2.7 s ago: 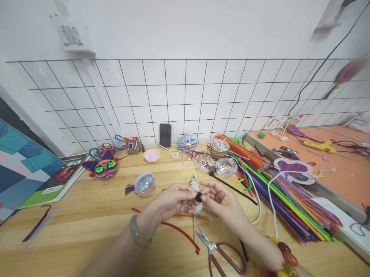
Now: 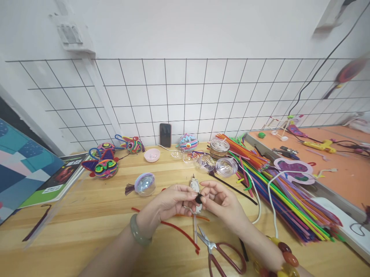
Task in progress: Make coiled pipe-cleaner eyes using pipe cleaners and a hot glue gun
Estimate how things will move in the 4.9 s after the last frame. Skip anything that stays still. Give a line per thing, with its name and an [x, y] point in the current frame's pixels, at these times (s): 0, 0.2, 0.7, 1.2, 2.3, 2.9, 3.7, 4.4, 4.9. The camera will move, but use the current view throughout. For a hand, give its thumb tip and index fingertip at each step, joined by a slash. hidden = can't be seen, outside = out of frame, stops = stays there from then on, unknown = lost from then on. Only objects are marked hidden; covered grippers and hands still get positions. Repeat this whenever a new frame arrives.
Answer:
black pipe-cleaner coil: [198, 199] [198, 198] [198, 196] [198, 195] [199, 195] [199, 195] [200, 192] [196, 190] [187, 181]
left hand: [197, 197]/[197, 200] [197, 197]/[197, 200] [196, 193]/[197, 196] [196, 193]/[197, 196] [197, 194]/[198, 197] [198, 192]/[199, 195] [199, 193]/[205, 197] [198, 190]/[198, 192] [189, 181]/[186, 182]
right hand: [202, 198]/[202, 186] [202, 198]/[202, 186] [201, 194]/[201, 184] [201, 194]/[201, 184] [202, 195]/[202, 183] [202, 194]/[202, 182] [203, 191]/[205, 181] [208, 186]/[207, 178] [209, 185]/[208, 177]

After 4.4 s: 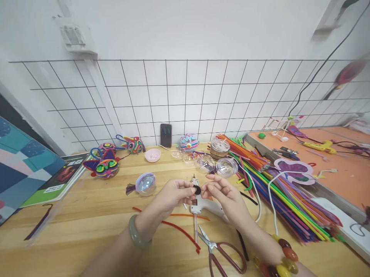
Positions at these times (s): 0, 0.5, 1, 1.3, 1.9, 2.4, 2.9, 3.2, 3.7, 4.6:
black pipe-cleaner coil: [197, 190] [187, 181] [174, 168] [173, 168] [169, 164] [167, 163] [168, 164] [170, 164] [173, 166] [176, 167]
white hot glue gun: [200, 203] [200, 203] [200, 203] [196, 200] [196, 201] [204, 185] [216, 173] [213, 179] [211, 182] [214, 181]
left hand: [199, 190]/[198, 192] [190, 181]/[187, 182] [176, 168]/[173, 168] [176, 167]/[172, 168] [170, 163]/[167, 164] [168, 163]/[167, 163] [168, 166]/[169, 165] [168, 166]/[170, 166] [171, 168]/[172, 167] [176, 169]/[175, 168]
right hand: [209, 185]/[208, 178] [210, 185]/[209, 177] [211, 208]/[208, 202] [214, 210]/[207, 201] [212, 210]/[200, 198] [211, 193]/[205, 184] [215, 181]/[208, 180] [212, 188]/[205, 188] [211, 194]/[203, 193] [210, 194]/[202, 195]

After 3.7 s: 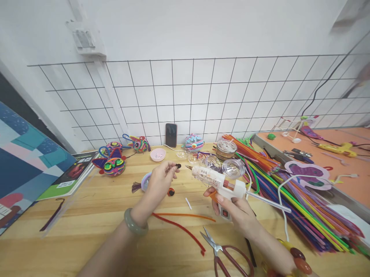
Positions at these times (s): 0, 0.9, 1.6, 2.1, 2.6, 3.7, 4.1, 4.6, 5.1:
black pipe-cleaner coil: [178, 166] [181, 167] [205, 193] [209, 189] [190, 173] [184, 169] stops
white hot glue gun: [220, 184] [221, 185] [225, 177] [232, 174] [230, 174] [221, 185] stops
left hand: [177, 167]/[178, 167] [181, 169]/[180, 168] [209, 193]/[202, 194] [212, 191]/[207, 191] [191, 174]/[188, 175] [185, 169]/[183, 170] stops
right hand: [217, 196]/[209, 194] [216, 195]/[208, 196] [209, 192]/[212, 186] [213, 188]/[218, 182] [219, 186]/[213, 184] [214, 196]/[210, 204] [213, 196]/[213, 208] [214, 196]/[215, 210] [213, 196]/[215, 212]

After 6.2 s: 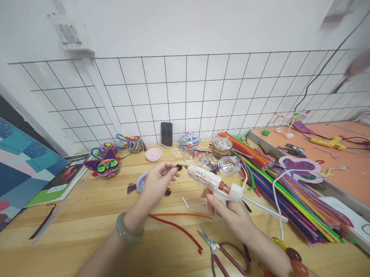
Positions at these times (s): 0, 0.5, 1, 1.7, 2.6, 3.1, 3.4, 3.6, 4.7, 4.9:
black pipe-cleaner coil: [179, 168] [180, 168] [180, 168] [180, 169] [179, 168] [177, 167] [167, 159] stops
white hot glue gun: [216, 184] [215, 185] [215, 185] [216, 184] [216, 184] [219, 179] [206, 188] [207, 191] [204, 193] [204, 193]
orange pipe cleaner: [177, 214] [177, 214] [177, 214] [177, 214] [177, 214] [177, 214] [177, 214] [177, 214] [184, 200] [187, 187]
left hand: [180, 168]/[179, 169] [180, 168]/[179, 169] [180, 168]/[179, 169] [180, 169]/[179, 170] [180, 168]/[179, 169] [178, 167]/[176, 168] [167, 161]/[166, 161] [167, 160]/[164, 160] [163, 160]/[164, 160] [164, 161]/[165, 160]
right hand: [209, 195]/[211, 209] [209, 195]/[211, 211] [209, 196]/[211, 211] [209, 196]/[211, 210] [209, 197]/[211, 211] [212, 189]/[209, 186] [214, 193]/[208, 187] [217, 193]/[212, 191] [184, 208]/[177, 203] [197, 196]/[187, 188]

